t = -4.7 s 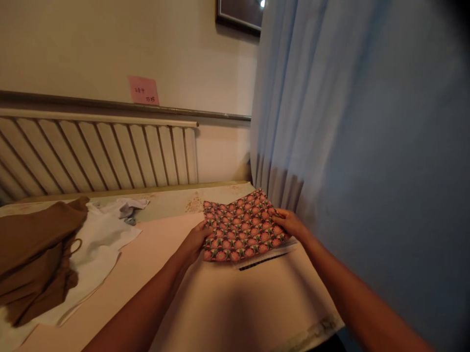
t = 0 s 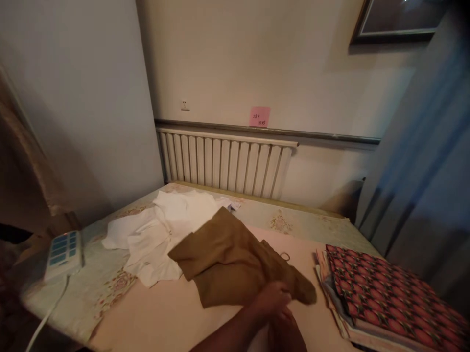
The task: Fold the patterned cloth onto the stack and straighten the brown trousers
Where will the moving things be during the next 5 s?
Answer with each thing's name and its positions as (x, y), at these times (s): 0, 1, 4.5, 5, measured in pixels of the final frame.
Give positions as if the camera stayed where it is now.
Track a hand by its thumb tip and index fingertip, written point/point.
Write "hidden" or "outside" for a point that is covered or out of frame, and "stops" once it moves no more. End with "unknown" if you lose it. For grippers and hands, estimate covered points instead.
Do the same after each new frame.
brown trousers: (235, 261) (247, 271) (282, 338) (273, 301)
left hand: (290, 289)/(290, 284) (201, 244)/(198, 237) (239, 283)/(235, 282) unknown
right hand: (277, 323)/(265, 310) (276, 325)/(261, 301) outside (305, 271)/(304, 272)

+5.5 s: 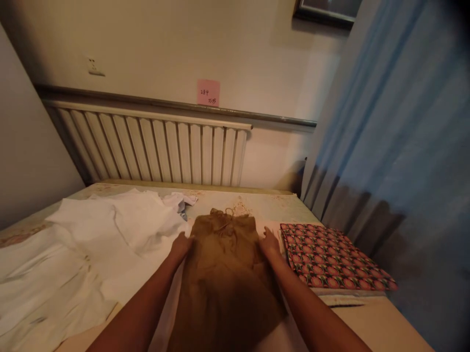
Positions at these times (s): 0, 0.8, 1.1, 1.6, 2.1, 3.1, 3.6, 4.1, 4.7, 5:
brown trousers: (226, 279) (226, 289) (226, 295) (223, 291) (228, 303) (242, 333) (240, 348) (239, 349) outside outside
right hand: (259, 235)/(263, 225) (283, 310)/(277, 304) (287, 314)/(280, 300) (250, 290)/(249, 279) unknown

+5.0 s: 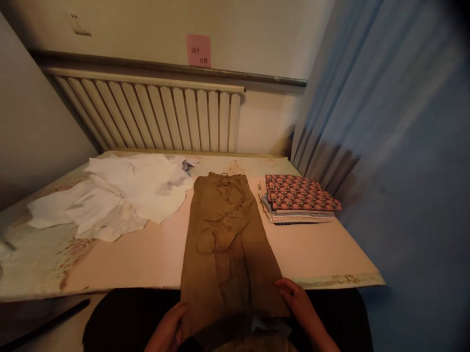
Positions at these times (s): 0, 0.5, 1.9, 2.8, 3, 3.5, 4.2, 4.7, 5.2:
left hand: (195, 305)/(198, 293) (193, 300)/(197, 291) (192, 300)/(197, 293) (193, 300)/(197, 290) (191, 296)/(196, 288) (187, 296)/(191, 292) (200, 322)/(197, 295) (213, 316)/(214, 294) (174, 285)/(175, 285)
right hand: (281, 289)/(275, 284) (277, 281)/(272, 277) (233, 281)/(227, 279) (231, 303)/(233, 309) (229, 309)/(229, 312) (232, 305)/(224, 309) (229, 312)/(224, 306) stops

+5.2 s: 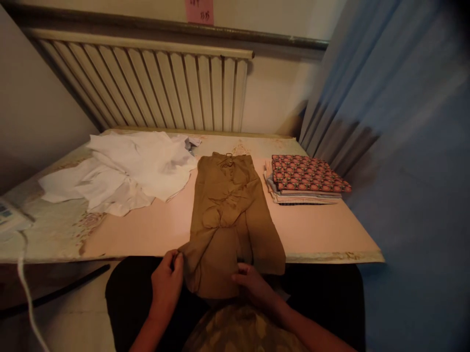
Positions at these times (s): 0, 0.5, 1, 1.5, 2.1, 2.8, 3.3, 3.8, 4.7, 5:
left hand: (181, 255)/(183, 255) (188, 266)/(186, 263) (211, 277)/(204, 265) (192, 270)/(191, 266) (235, 257)/(236, 252) (236, 252)/(234, 244) (236, 250)/(234, 243) (235, 247)/(233, 241) (235, 241)/(232, 238) (231, 239)/(232, 237)
right hand: (231, 278)/(227, 275) (231, 283)/(227, 280) (232, 282)/(228, 280) (239, 283)/(240, 284) (237, 284)/(236, 285) (242, 232)/(236, 230) (240, 214)/(230, 212) (234, 226)/(231, 220) (232, 205)/(228, 208) (232, 207)/(228, 208)

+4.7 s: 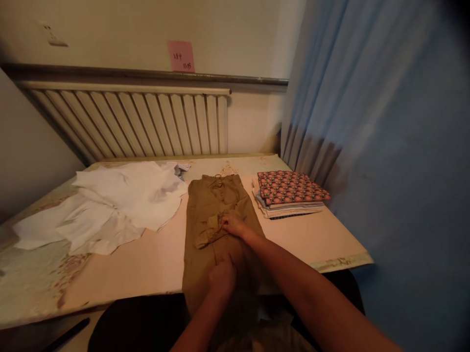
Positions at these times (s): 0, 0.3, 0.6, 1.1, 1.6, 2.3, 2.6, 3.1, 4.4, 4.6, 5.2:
left hand: (231, 264)/(229, 262) (227, 263)/(228, 261) (228, 263)/(229, 264) (222, 260)/(225, 267) stops
right hand: (225, 227)/(222, 230) (226, 228)/(222, 230) (228, 233)/(223, 232) (237, 242)/(236, 243) (236, 262)/(235, 257) (240, 257)/(237, 259) (236, 256)/(233, 259) (243, 254)/(241, 257) (268, 263)/(264, 265) (250, 276)/(247, 276) (246, 281)/(241, 271)

